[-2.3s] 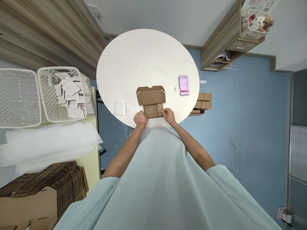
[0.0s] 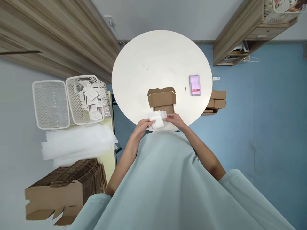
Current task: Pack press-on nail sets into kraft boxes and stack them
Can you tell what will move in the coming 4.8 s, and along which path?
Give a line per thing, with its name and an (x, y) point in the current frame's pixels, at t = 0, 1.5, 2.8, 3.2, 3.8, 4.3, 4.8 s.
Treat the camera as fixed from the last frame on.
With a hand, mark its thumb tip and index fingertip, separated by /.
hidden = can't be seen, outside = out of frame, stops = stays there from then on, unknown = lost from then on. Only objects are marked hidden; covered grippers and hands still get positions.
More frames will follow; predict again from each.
white foam-wrapped packet: (157, 119) (165, 112) hidden hidden hidden hidden hidden
left hand: (156, 120)/(156, 121) (148, 105)/(142, 98) (156, 113)/(156, 105) (156, 117)/(156, 110) stops
right hand: (163, 119)/(163, 117) (177, 100)/(180, 97) (176, 112)/(173, 106) (177, 116)/(175, 110) (175, 117)/(174, 114) (177, 114)/(175, 111) (176, 112)/(173, 111)

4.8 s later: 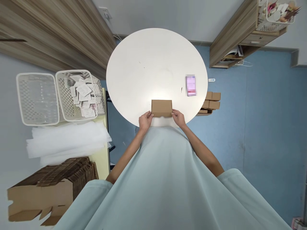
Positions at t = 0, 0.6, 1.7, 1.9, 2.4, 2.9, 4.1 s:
kraft cardboard mailer box: (162, 108) (165, 113) (164, 117) (165, 119) (170, 126) (195, 140) (222, 110)
left hand: (153, 115)/(152, 111) (154, 114)/(154, 110) (155, 122)/(155, 120) (158, 127)/(158, 125) (162, 132)/(160, 131) (186, 146)/(183, 143) (217, 114)/(216, 112)
right hand: (172, 113)/(169, 111) (175, 112)/(174, 110) (174, 118)/(175, 116) (174, 123)/(175, 122) (180, 131)/(180, 129) (206, 151)/(205, 147) (236, 113)/(232, 114)

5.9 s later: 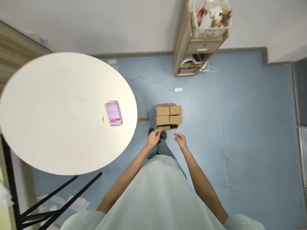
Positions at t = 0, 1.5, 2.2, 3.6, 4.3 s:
left hand: (161, 132)/(162, 131) outside outside outside outside
right hand: (174, 133)/(173, 133) outside/(66, 209) outside outside outside

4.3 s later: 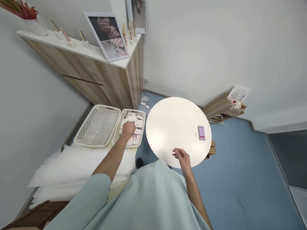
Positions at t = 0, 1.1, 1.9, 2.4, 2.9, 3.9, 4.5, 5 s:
card of dark press-on nails: hidden hidden (162, 137) (183, 148) (188, 146) (184, 143) (186, 146) (183, 143)
left hand: (134, 126)/(134, 126) (137, 129)/(140, 124) (161, 134)/(159, 137) (185, 144)/(180, 146) (191, 146)/(189, 141) (184, 142)/(178, 138) (190, 147)/(184, 137) (188, 147)/(176, 136)
right hand: (176, 150)/(174, 149) (180, 150)/(177, 150) (174, 143)/(172, 142) (188, 149)/(185, 152) (191, 147)/(187, 151) (190, 145)/(188, 148) (188, 148)/(187, 153) (185, 151)/(184, 153)

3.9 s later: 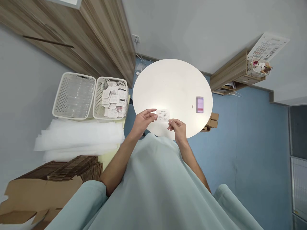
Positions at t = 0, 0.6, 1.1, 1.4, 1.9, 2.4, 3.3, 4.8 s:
card of dark press-on nails: (163, 116) (162, 120) (160, 116) (162, 117) (162, 118) (161, 123) (162, 128) (148, 124)
left hand: (159, 115)/(157, 111) (161, 122)/(163, 109) (164, 122)/(156, 108) (156, 115)/(151, 107) (156, 115)/(155, 111) (157, 119)/(161, 124) (160, 135)/(160, 119) (144, 124)/(142, 119)
right hand: (169, 119)/(169, 123) (164, 123)/(165, 128) (160, 126)/(161, 128) (165, 123)/(166, 126) (166, 124)/(167, 127) (167, 127)/(166, 129) (167, 130)/(165, 129) (147, 128)/(140, 114)

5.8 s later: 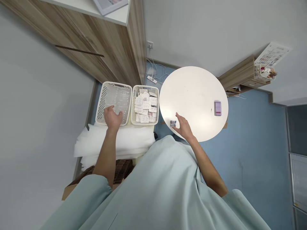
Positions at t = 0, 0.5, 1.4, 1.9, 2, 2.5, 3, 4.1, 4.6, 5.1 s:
clear plastic case: hidden hidden (121, 108) (128, 111) (153, 113) (210, 121) (214, 123) (209, 132) (207, 133) (206, 128)
left hand: (121, 112)/(114, 106) (129, 109)/(118, 106) (131, 105)/(119, 107) (138, 112)/(118, 107) (156, 116)/(139, 106) (211, 129)/(205, 114) (219, 124)/(205, 116) (212, 138)/(207, 125) (210, 138)/(205, 126) (204, 137)/(199, 120)
right hand: (173, 126)/(176, 112) (172, 129)/(174, 114) (177, 132)/(181, 118) (184, 132)/(188, 117) (186, 131)/(191, 116) (217, 121)/(212, 118) (218, 128)/(215, 126) (212, 141)/(211, 137) (212, 141)/(209, 136) (214, 125)/(210, 125)

